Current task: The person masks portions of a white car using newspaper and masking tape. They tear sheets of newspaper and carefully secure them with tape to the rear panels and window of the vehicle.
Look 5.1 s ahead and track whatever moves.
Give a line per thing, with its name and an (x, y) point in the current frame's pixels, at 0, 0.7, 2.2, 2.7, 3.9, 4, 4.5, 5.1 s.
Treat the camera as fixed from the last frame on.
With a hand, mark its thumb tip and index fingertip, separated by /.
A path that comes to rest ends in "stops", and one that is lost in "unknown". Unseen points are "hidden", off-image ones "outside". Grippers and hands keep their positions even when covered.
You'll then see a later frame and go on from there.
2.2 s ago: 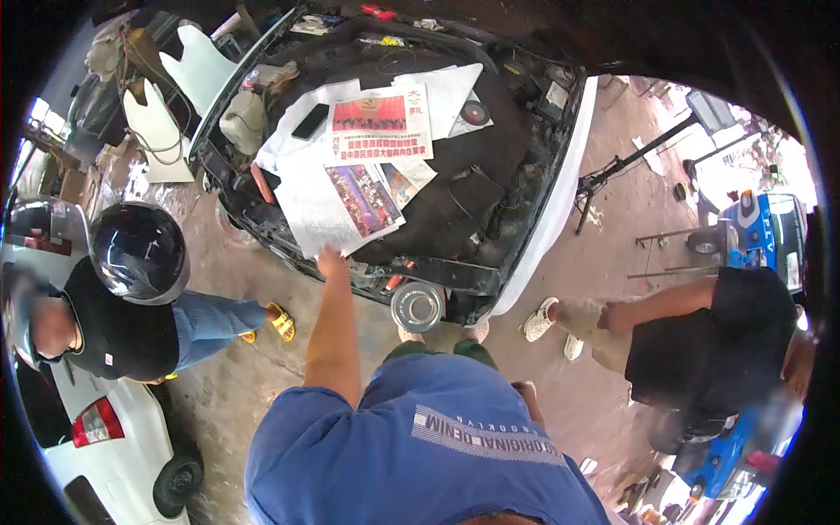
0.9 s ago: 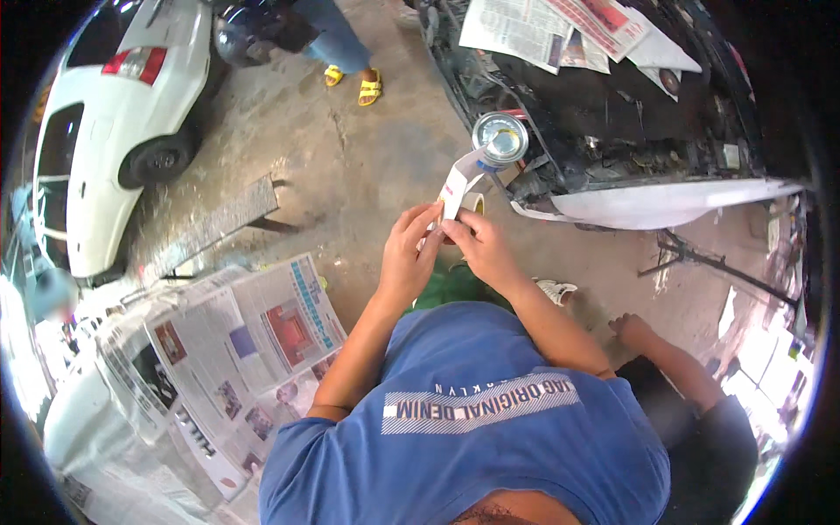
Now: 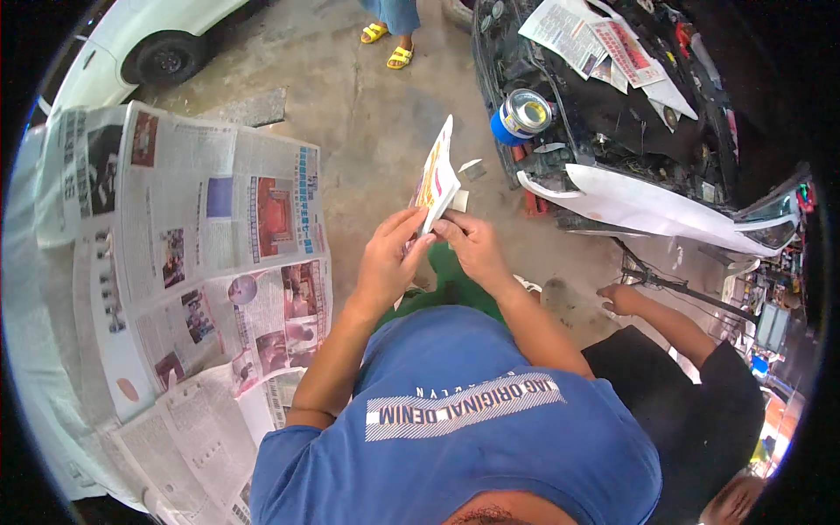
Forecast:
masking tape roll: (457, 201) hidden (522, 139) (441, 195) (467, 230) (481, 228) (584, 229) (611, 172)
newspaper sheet: (436, 177) (385, 228) (355, 286) (435, 303) (360, 277) (368, 272) (421, 259) (393, 357)
left hand: (429, 238)/(425, 211) (318, 218)/(320, 213) (231, 298)/(208, 282) (389, 253)/(389, 229) (348, 270)/(344, 252) (358, 281)/(352, 261) (330, 296)/(330, 287) (228, 461)/(233, 450)
right hand: (440, 221)/(427, 216) (449, 230)/(445, 215) (469, 159)/(458, 141) (417, 241)/(409, 231) (422, 284)/(429, 262) (437, 275)/(443, 259) (526, 255)/(531, 235) (584, 177)/(579, 178)

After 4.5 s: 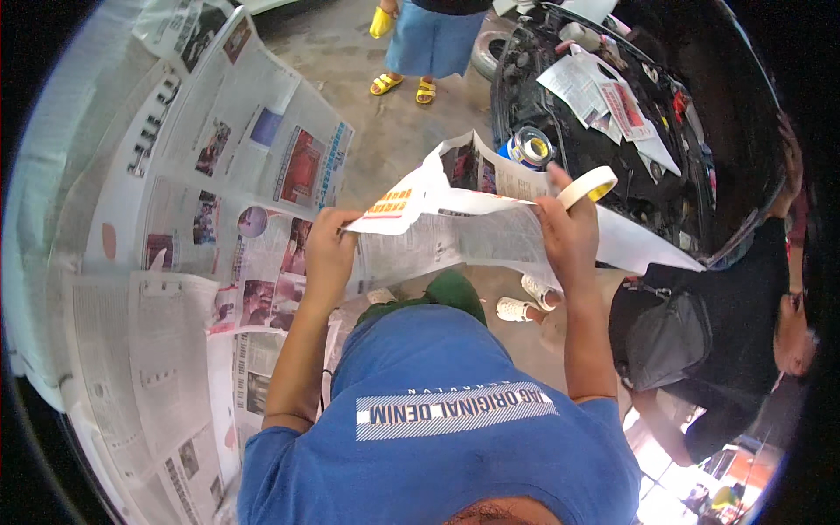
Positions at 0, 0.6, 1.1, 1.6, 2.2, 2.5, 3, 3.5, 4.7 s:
masking tape roll: (587, 188) (603, 178) hidden hidden outside outside outside outside outside
newspaper sheet: (446, 210) (413, 287) (496, 246) (426, 232) outside outside outside outside outside
newspaper sheet: hidden hidden (323, 488) outside outside outside stops
left hand: (354, 228)/(357, 218) (182, 382)/(190, 376) outside outside outside outside outside outside outside
right hand: (540, 207)/(545, 191) (581, 178)/(577, 182) (558, 159)/(560, 164) (497, 91)/(499, 86) outside outside outside outside outside

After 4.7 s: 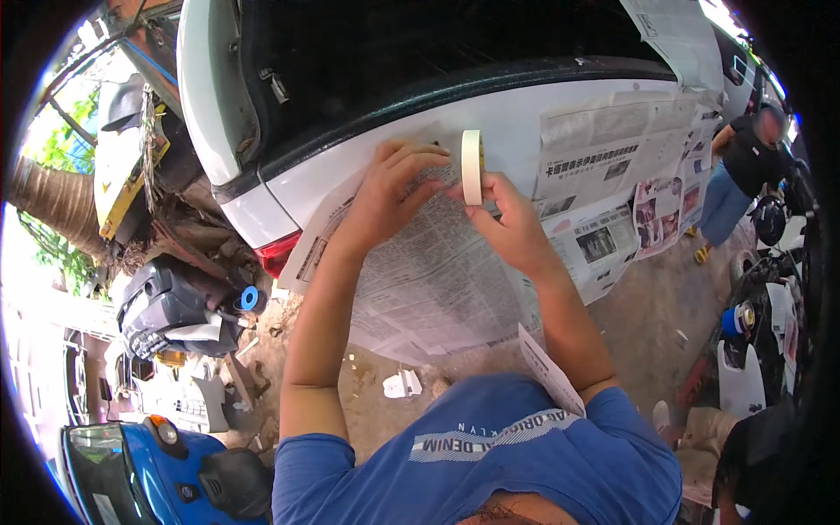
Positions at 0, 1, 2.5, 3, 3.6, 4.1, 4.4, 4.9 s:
masking tape roll: (472, 167) (476, 183) (470, 187) (482, 189) (470, 198) (491, 208) (531, 279) (547, 336)
newspaper sheet: (413, 269) (421, 265) (425, 265) (434, 261) (427, 261) (430, 265) (429, 265) (428, 283)
left hand: (438, 187)/(445, 161) (435, 192)/(436, 177) (435, 146)/(436, 142) (434, 131)/(437, 125) (433, 151)/(437, 128) (450, 195)/(463, 159) (448, 196)/(455, 155) (504, 287)/(491, 277)
right hand: (471, 207)/(465, 187) (456, 219)/(459, 208) (473, 227)/(470, 192) (487, 199)/(470, 170) (473, 188)/(457, 160) (504, 217)/(498, 202) (537, 284)/(531, 292) (547, 338)/(547, 347)

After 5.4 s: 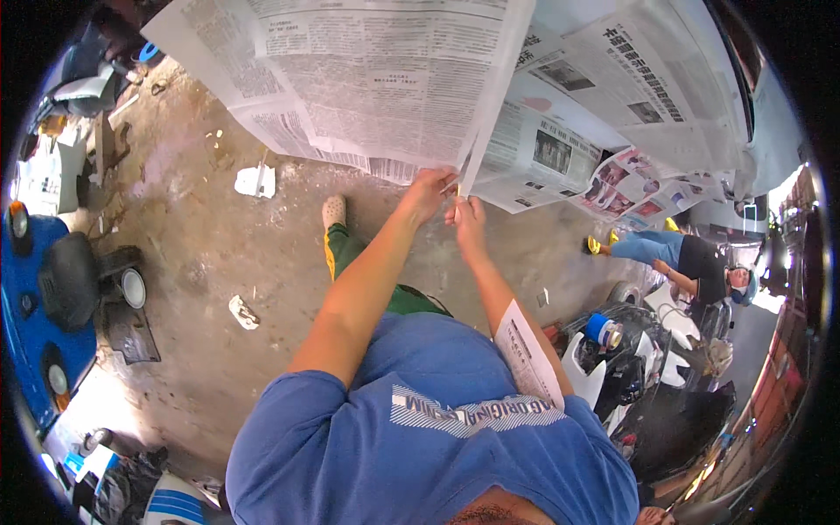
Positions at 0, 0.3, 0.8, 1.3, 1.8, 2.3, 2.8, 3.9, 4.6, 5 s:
masking tape roll: (461, 196) (454, 198) (452, 202) (452, 211) (456, 180) (444, 190) (472, 198) (735, 315) (636, 243) (749, 191)
newspaper sheet: (367, 72) (370, 82) (370, 88) (351, 67) (329, 16) (335, 16) (385, 66) (710, 322) (741, 210) (753, 157)
left hand: (447, 168)/(450, 165) (449, 174)/(455, 174) (450, 190)/(456, 195) (450, 192)/(450, 186) (427, 234)/(427, 233) (436, 119)/(456, 107) (470, 63)/(474, 53) (639, 253)/(656, 224) unknown
right hand: (461, 198)/(453, 203) (460, 198)/(452, 202) (455, 193)/(447, 201) (449, 206)/(452, 196) (437, 196)/(435, 201) (418, 207)/(415, 204) (446, 228)/(442, 220) (719, 304)/(725, 298) (646, 241)/(641, 224) (762, 220)/(758, 180)

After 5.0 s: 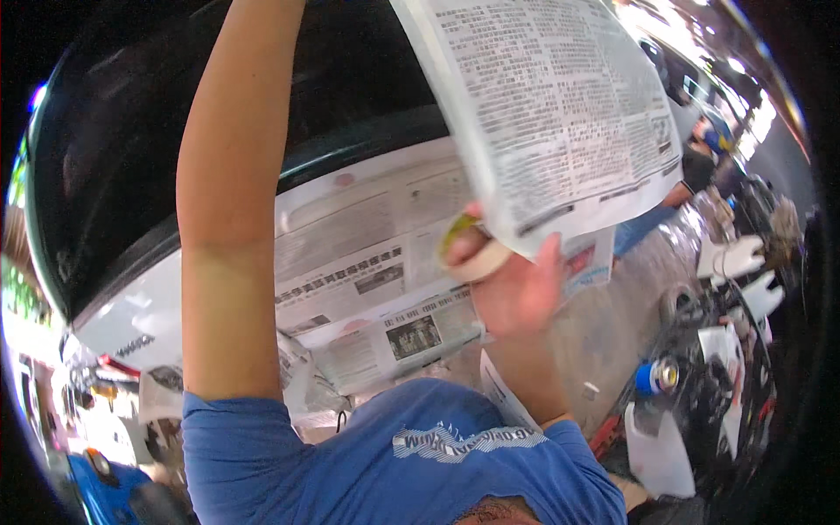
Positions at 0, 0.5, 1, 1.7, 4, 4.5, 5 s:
masking tape roll: (472, 248) (554, 121) (547, 85) (571, 86) hidden hidden (592, 123)
newspaper sheet: (551, 112) (300, 86) (309, 129) (313, 125) (290, 151) (323, 134) (347, 127)
left hand: outside (91, 180)/(94, 172) (141, 262)/(117, 263) (185, 227)/(177, 222) (358, 215)/(312, 173) (429, 218)/(400, 156) (496, 194)/(497, 136)
right hand: (547, 236)/(494, 192) (519, 124)/(515, 121) (529, 79)/(528, 71) (545, 103)/(533, 99) unknown

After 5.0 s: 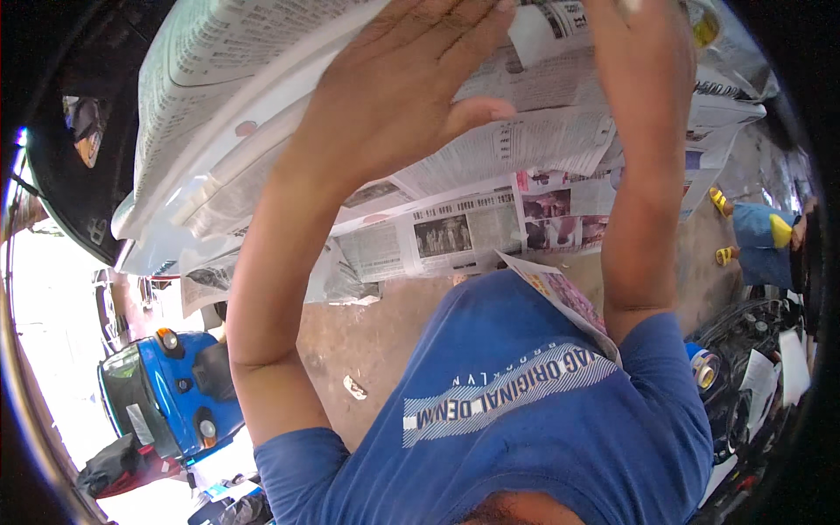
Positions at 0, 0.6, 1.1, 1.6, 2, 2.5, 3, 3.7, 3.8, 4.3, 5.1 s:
masking tape roll: (702, 26) (654, 163) (622, 228) (659, 300) (677, 232) (698, 177) outside hidden hidden hidden hidden
newspaper sheet: (243, 59) (243, 59) (319, 18) (255, 33) outside outside outside (309, 6) stops
left hand: (494, 111)/(497, 9) (443, 154)/(427, 46) outside/(212, 4) unknown
right hand: outside (562, 154)/(552, 131) (518, 195)/(508, 178) (604, 247)/(616, 236) (594, 179)/(610, 165) (643, 176)/(684, 139) (592, 76)/outside (615, 105)/(619, 47) (622, 115)/(639, 61) (658, 154)/(686, 118) (678, 156)/(704, 116)

